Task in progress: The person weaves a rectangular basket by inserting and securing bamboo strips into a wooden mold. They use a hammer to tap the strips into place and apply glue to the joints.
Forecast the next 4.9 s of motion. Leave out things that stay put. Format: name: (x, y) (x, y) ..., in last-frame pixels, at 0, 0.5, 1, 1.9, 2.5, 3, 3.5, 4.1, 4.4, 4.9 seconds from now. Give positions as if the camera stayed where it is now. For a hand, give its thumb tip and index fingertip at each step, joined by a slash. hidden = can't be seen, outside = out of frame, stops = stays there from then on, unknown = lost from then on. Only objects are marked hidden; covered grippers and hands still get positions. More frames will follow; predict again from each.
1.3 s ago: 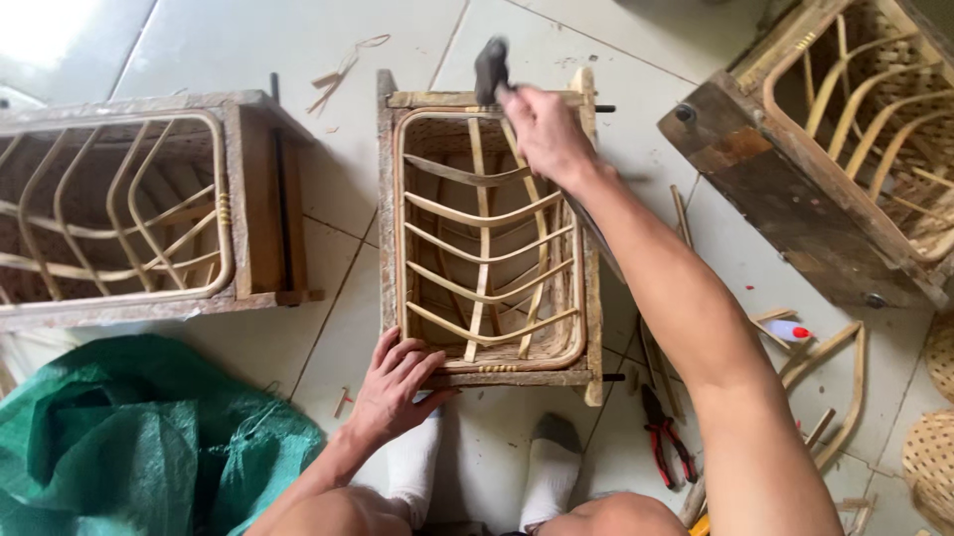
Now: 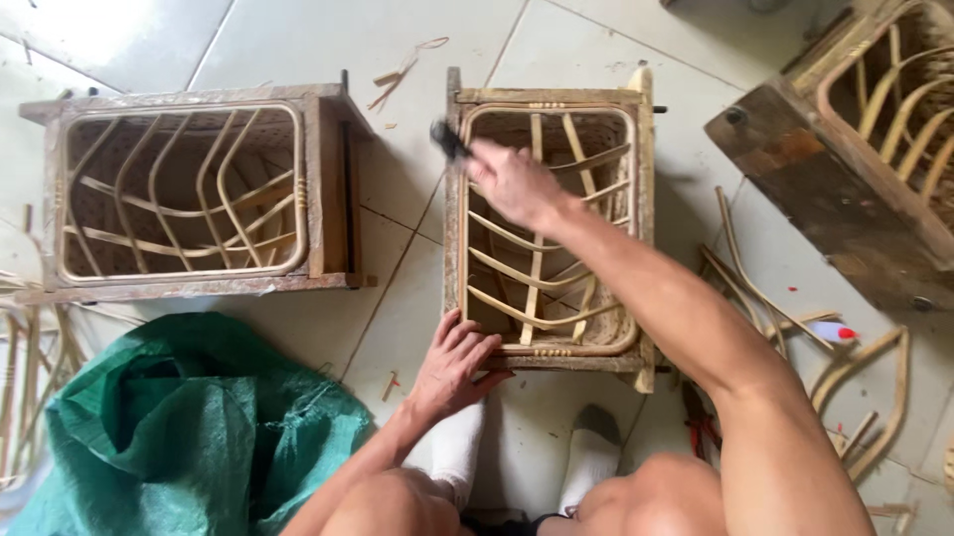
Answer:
dark hammer: (465, 155) (714, 358) (679, 350) (649, 444) (664, 448) stops
wooden mold with bamboo basket: (549, 231) (556, 222) (549, 223) (525, 236) (493, 223) (489, 234) (507, 242) (508, 252) stops
white glue bottle with red cap: (832, 332) (832, 332) (832, 332) (832, 332) (832, 332) (833, 330) (693, 299) (612, 216) (613, 212) (619, 218)
left hand: (505, 372)/(499, 334) (511, 373)/(523, 338) (508, 376)/(529, 347) (423, 326)/(414, 294) (404, 307)/(393, 286) (399, 311)/(392, 293) (409, 300)/(401, 281) (436, 298)/(412, 270) stops
right hand: (472, 156)/(472, 170) (701, 361)/(690, 375) (674, 360)/(665, 361) (633, 450)/(641, 441) (794, 377)/(816, 376) (808, 315)/(819, 323) (672, 322)/(669, 308) (613, 224)/(610, 240) (619, 222)/(614, 241) (618, 232)/(619, 245)

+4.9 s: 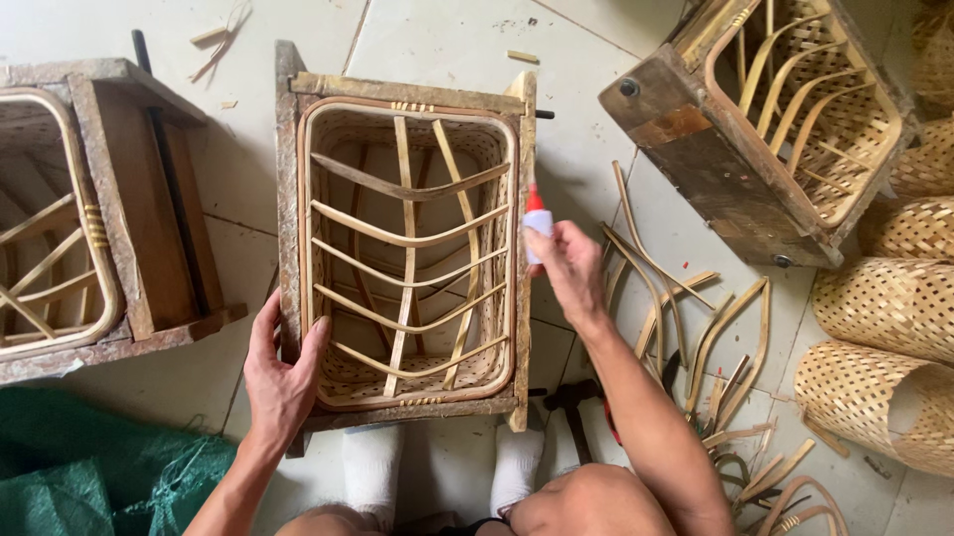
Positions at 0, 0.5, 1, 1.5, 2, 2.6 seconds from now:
white glue bottle with red cap: (537, 228) (531, 255) (536, 270) (533, 309) (537, 361) (536, 373)
right hand: (533, 232)/(532, 239) (530, 254)/(528, 269) (536, 273)/(530, 285) (533, 307)/(531, 320) (536, 362)/(532, 371) (534, 369)/(531, 382)

